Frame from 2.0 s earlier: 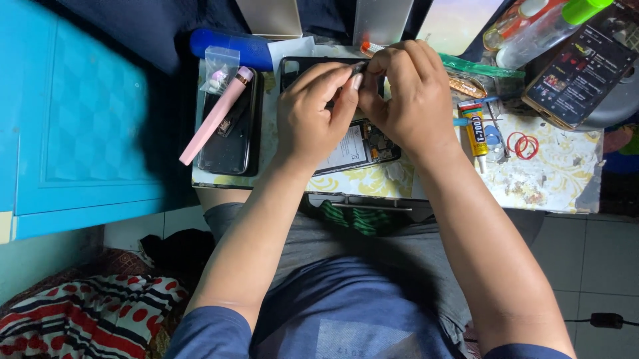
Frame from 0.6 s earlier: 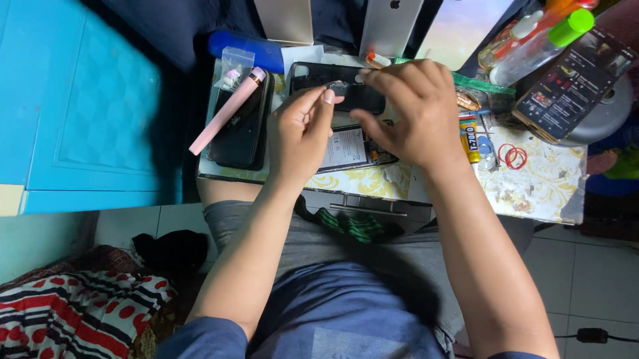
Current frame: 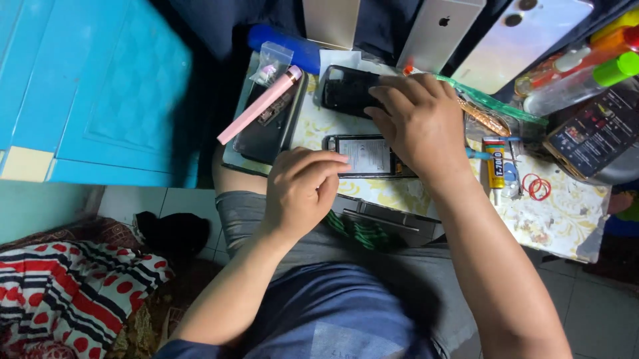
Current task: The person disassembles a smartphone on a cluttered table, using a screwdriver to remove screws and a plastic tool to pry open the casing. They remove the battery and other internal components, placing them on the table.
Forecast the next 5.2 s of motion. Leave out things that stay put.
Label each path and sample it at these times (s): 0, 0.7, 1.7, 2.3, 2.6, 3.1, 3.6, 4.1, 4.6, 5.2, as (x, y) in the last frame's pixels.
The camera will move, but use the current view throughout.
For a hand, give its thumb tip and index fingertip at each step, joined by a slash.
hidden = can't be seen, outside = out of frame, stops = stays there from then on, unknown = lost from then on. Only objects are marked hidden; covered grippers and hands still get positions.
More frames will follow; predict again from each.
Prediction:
narrow black plastic phone bracket: (273, 111) (273, 111) (273, 111) (271, 123) (248, 126) (360, 156) (387, 139) (382, 133) (396, 134) (396, 142)
left hand: (334, 165)/(351, 167) (257, 116)/(254, 114) (265, 134)/(257, 126) (251, 130)/(243, 130) (235, 124)/(233, 127) (309, 152)/(308, 145) (282, 159)/(264, 121) (285, 168)/(272, 137) (389, 144)/(381, 113) (383, 140)/(392, 131)
right hand: (382, 102)/(376, 95) (454, 174)/(439, 161) (450, 173)/(439, 174) (452, 171)/(441, 172) (436, 174)/(432, 167) (378, 150)/(372, 150) (411, 144)/(406, 132) (405, 140)/(405, 131) (415, 147)/(417, 151) (416, 141)/(420, 152)

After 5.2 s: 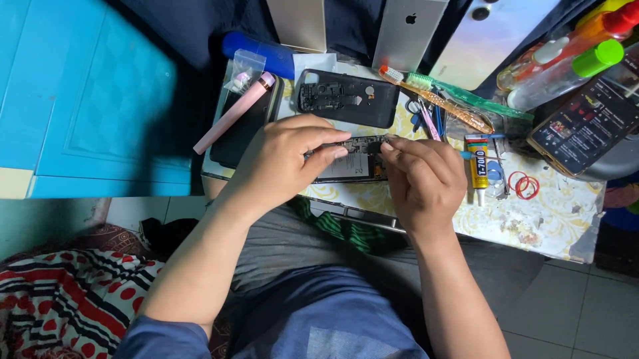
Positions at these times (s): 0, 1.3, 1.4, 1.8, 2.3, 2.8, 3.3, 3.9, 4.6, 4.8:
narrow black plastic phone bracket: (361, 146) (378, 126) (383, 125) (390, 122) (358, 126) (347, 134) (343, 130) (348, 125) (356, 125) (358, 126)
pink tweezers: (428, 121) (428, 121) (428, 121) (428, 121) (428, 121) (428, 121) (445, 111) (474, 94) (391, 173) (391, 176)
left hand: (344, 145)/(353, 135) (366, 97)/(352, 107) (366, 97)/(357, 104) (346, 90)/(363, 77) (348, 123)/(352, 102) (344, 147)/(345, 111) (330, 149)/(333, 107) (338, 145)/(342, 112) (345, 148)/(350, 119) (348, 150)/(353, 120)
right hand: (384, 143)/(388, 155) (404, 137)/(399, 140) (406, 136)/(403, 139) (410, 137)/(409, 139) (448, 148)/(438, 153) (431, 133)/(437, 132) (428, 127)/(434, 126) (474, 114)/(474, 87) (383, 167)/(386, 163) (385, 170)/(387, 166)

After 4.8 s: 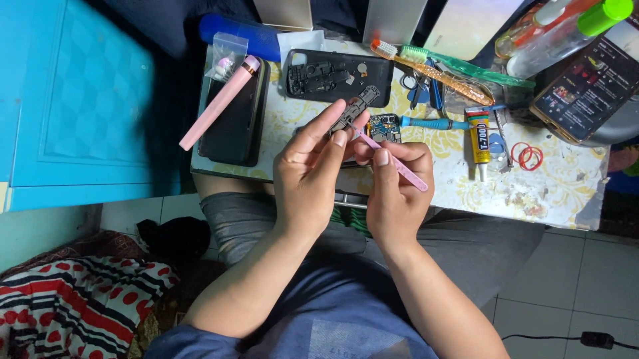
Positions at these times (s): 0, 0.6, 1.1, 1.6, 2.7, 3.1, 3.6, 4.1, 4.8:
narrow black plastic phone bracket: (353, 110) (356, 107) (354, 104) (353, 112) (211, 131) (224, 130) stops
pink tweezers: (391, 161) (388, 157) (388, 157) (386, 158) (448, 104) (451, 119) stops
crumpled white tissue scrap: hidden hidden hidden hidden (396, 163) (396, 163) (396, 163) (396, 163) (409, 162)
left hand: (345, 137)/(347, 104) (347, 135)/(347, 103) (343, 129)/(343, 98) (342, 140)/(341, 102) (197, 140)/(198, 121) (213, 144)/(210, 125) (231, 150)/(248, 134) (366, 167)/(363, 156) (400, 160)/(401, 156)
right hand: (384, 155)/(387, 151) (381, 154)/(382, 148) (382, 155)/(384, 151) (379, 157)/(381, 153) (441, 129)/(442, 120) (436, 132)/(442, 120) (457, 152)/(447, 142) (455, 138)/(452, 138) (431, 167)/(440, 149)

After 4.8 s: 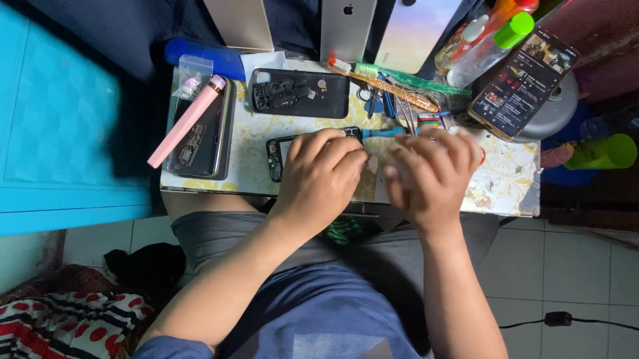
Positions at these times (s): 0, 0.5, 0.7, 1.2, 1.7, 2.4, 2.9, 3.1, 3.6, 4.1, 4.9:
crumpled white tissue scrap: (372, 165) (401, 112) (412, 91) stops
left hand: (361, 161)/(362, 158) (343, 164)/(354, 149) (312, 158)/(318, 143) (315, 163)/(311, 145) (318, 165)/(314, 145) outside outside outside outside outside (635, 226)/outside
right hand: (388, 165)/(395, 150) (438, 126)/(437, 125) (456, 120)/(453, 112) (455, 138)/(446, 122) (469, 152)/(459, 154) (601, 236)/(612, 222) (594, 229)/(587, 217) (586, 228)/(579, 220) (584, 229)/(580, 219) (583, 237)/(586, 238) (570, 232)/(569, 226)

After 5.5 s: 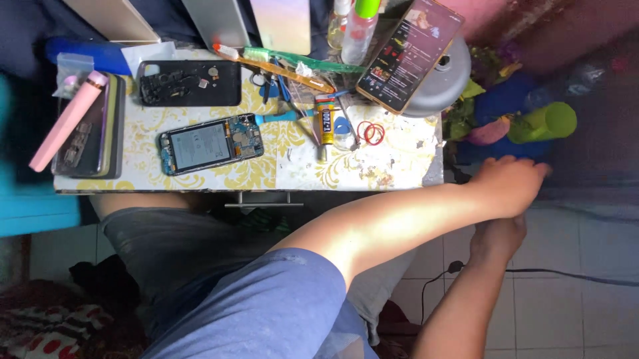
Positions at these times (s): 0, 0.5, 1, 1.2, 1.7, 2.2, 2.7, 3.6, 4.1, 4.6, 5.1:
LED panel lamp on black stand: hidden hidden hidden hidden (578, 181) (612, 176) (599, 201) outside (638, 243) hidden hidden
left hand: (520, 182)/(547, 172) (525, 191)/(523, 190) (519, 186)/(517, 189) (495, 184)/(500, 194) (478, 168)/(508, 128) (474, 179)/(499, 165) (474, 170)/(478, 171) (497, 172)/(495, 183) (491, 173)/(485, 185) (223, 170)/(219, 153) (215, 168)/(206, 115)
right hand: (498, 195)/(509, 184) (517, 204)/(519, 184) (499, 196)/(494, 188) (489, 199)/(490, 191) (481, 173)/(476, 174) (479, 183)/(474, 177) (478, 185)/(475, 187) (492, 183)/(498, 183) (437, 205)/(469, 203) (283, 180)/(275, 168) (256, 168)/(260, 165)

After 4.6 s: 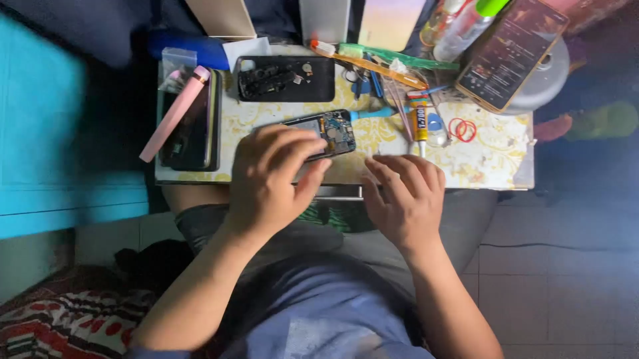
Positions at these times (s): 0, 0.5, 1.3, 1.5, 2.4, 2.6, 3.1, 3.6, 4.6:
opened smartphone with exposed battery: (308, 138) (309, 131) (280, 91) (274, 91) (270, 83) (271, 80) (272, 81) (271, 85) (269, 85)
teal screwdriver: (370, 114) (370, 114) (370, 114) (370, 114) (383, 126) (384, 141) (359, 151) (364, 126) (352, 120)
left hand: (330, 163)/(330, 147) (302, 161)/(298, 109) (296, 105)/(291, 71) (284, 105)/(277, 70) (244, 90)/(286, 62) (244, 89)/(288, 60) (247, 90)/(289, 61) (245, 94)/(283, 62) (243, 97)/(283, 65)
right hand: (373, 173)/(370, 162) (342, 162)/(346, 158) (343, 128)/(342, 120) (353, 128)/(349, 119) (398, 148)/(410, 143) (403, 151)/(408, 142) (367, 163)/(385, 162) (365, 135)/(375, 141) (428, 93)/(425, 82)

